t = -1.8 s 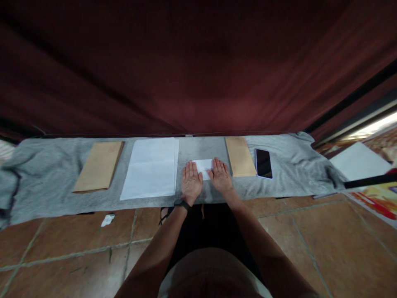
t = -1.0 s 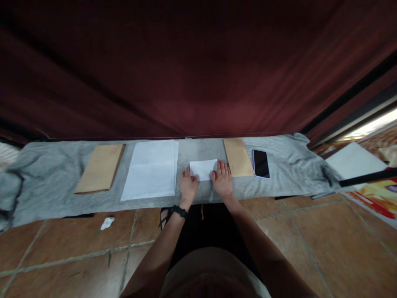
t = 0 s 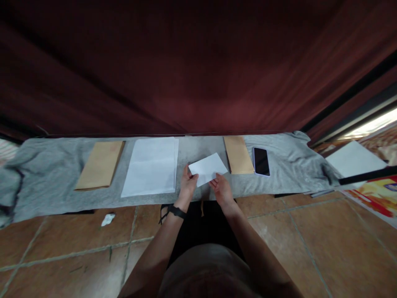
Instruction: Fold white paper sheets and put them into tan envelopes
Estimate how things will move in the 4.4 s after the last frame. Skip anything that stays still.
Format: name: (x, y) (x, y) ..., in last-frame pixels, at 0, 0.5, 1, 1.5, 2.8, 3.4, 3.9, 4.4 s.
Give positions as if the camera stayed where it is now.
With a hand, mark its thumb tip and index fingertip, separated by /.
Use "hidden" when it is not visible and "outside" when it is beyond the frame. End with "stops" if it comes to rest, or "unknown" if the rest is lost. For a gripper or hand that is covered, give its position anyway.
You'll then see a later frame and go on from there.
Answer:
left hand: (198, 175)/(191, 164) (193, 176)/(188, 161) (195, 175)/(192, 163) (213, 180)/(208, 168) (201, 179)/(196, 168) (198, 180)/(193, 169) (213, 180)/(211, 168) (205, 180)/(205, 167)
right hand: (217, 174)/(212, 173) (215, 180)/(211, 171) (207, 179)/(207, 168) (210, 181)/(208, 169) (206, 184)/(207, 171) (214, 183)/(216, 171) (215, 183)/(215, 171) (208, 179)/(207, 169)

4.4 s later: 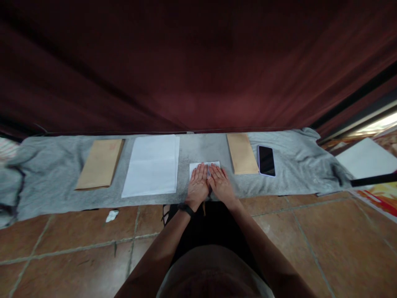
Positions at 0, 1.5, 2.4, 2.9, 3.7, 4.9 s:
left hand: (207, 180)/(207, 167) (202, 182)/(198, 169) (207, 194)/(207, 181) (222, 187)/(223, 176) (221, 178)/(216, 164) (209, 191)/(197, 176)
right hand: (210, 179)/(209, 168) (218, 176)/(219, 165) (219, 194)/(217, 182) stops

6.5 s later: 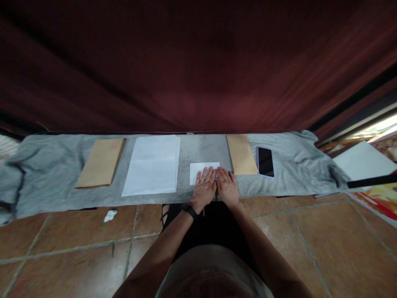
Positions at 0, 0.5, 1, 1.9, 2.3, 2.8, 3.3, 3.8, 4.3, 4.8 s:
folded white paper sheet: (205, 172) (205, 172) (205, 172) (206, 172) (206, 172) (206, 173) (210, 165) (206, 176) stops
left hand: (214, 183)/(215, 171) (210, 176)/(207, 165) (203, 177)/(199, 166) (204, 178)/(200, 166) (204, 178)/(201, 165) (203, 179)/(199, 168) (211, 172)/(210, 162) (195, 176)/(195, 170) (194, 176)/(193, 165) (203, 186)/(204, 174)
right hand: (218, 180)/(216, 171) (219, 180)/(216, 170) (211, 178)/(209, 169) (215, 177)/(218, 165) (219, 179)/(221, 168) (219, 174)/(220, 171) (214, 177)/(211, 172) (212, 186)/(207, 179) (206, 189)/(207, 177) (203, 182)/(202, 172)

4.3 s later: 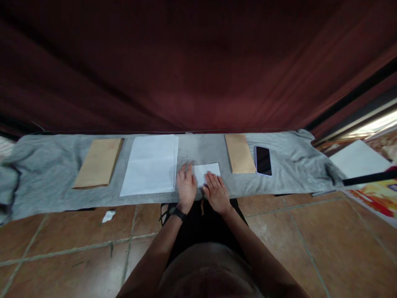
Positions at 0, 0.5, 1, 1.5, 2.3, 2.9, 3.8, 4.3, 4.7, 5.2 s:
left hand: (192, 176)/(192, 164) (202, 186)/(203, 173) (198, 182)/(195, 169) (207, 186)/(207, 173) (204, 181)/(202, 168) (201, 181)/(199, 170) (192, 185)/(188, 173) (207, 192)/(209, 179) (205, 190)/(203, 176) (213, 180)/(210, 168)
right hand: (205, 188)/(205, 176) (202, 181)/(201, 171) (210, 179)/(212, 167) (216, 181)/(218, 169) (217, 181)/(218, 169) (207, 180)/(208, 168) (218, 182)/(219, 170) (208, 189)/(207, 178) (215, 193)/(215, 180) (216, 192)/(215, 180)

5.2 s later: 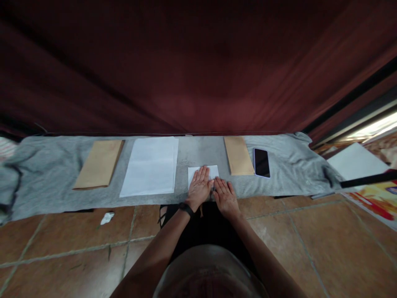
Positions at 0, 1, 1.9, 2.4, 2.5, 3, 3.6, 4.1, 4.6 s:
left hand: (211, 181)/(209, 170) (197, 182)/(191, 170) (192, 175)/(188, 163) (194, 174)/(194, 174) (195, 175)/(193, 174) (198, 183)/(196, 184) (189, 178)/(191, 176) (189, 179)/(196, 176) (214, 186)/(210, 174)
right hand: (215, 193)/(214, 181) (213, 182)/(216, 169) (215, 183)/(218, 171) (217, 183)/(218, 172) (218, 182)/(220, 170) (221, 175)/(220, 177) (220, 177)/(219, 175) (223, 186)/(213, 180) (223, 189)/(213, 180)

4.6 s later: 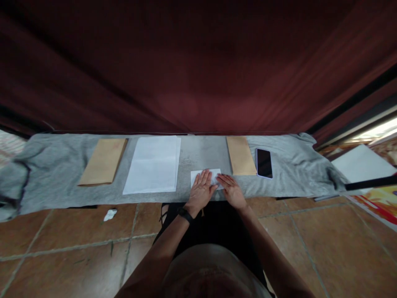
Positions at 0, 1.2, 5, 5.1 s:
tan envelope: (104, 161) (104, 161) (171, 174) (176, 176)
left hand: (216, 186)/(212, 174) (195, 178)/(195, 179) (183, 189)/(176, 196) (184, 191)/(175, 195)
right hand: (225, 189)/(215, 179) (224, 174)/(222, 177) (197, 187)/(195, 186) (197, 189)/(196, 186)

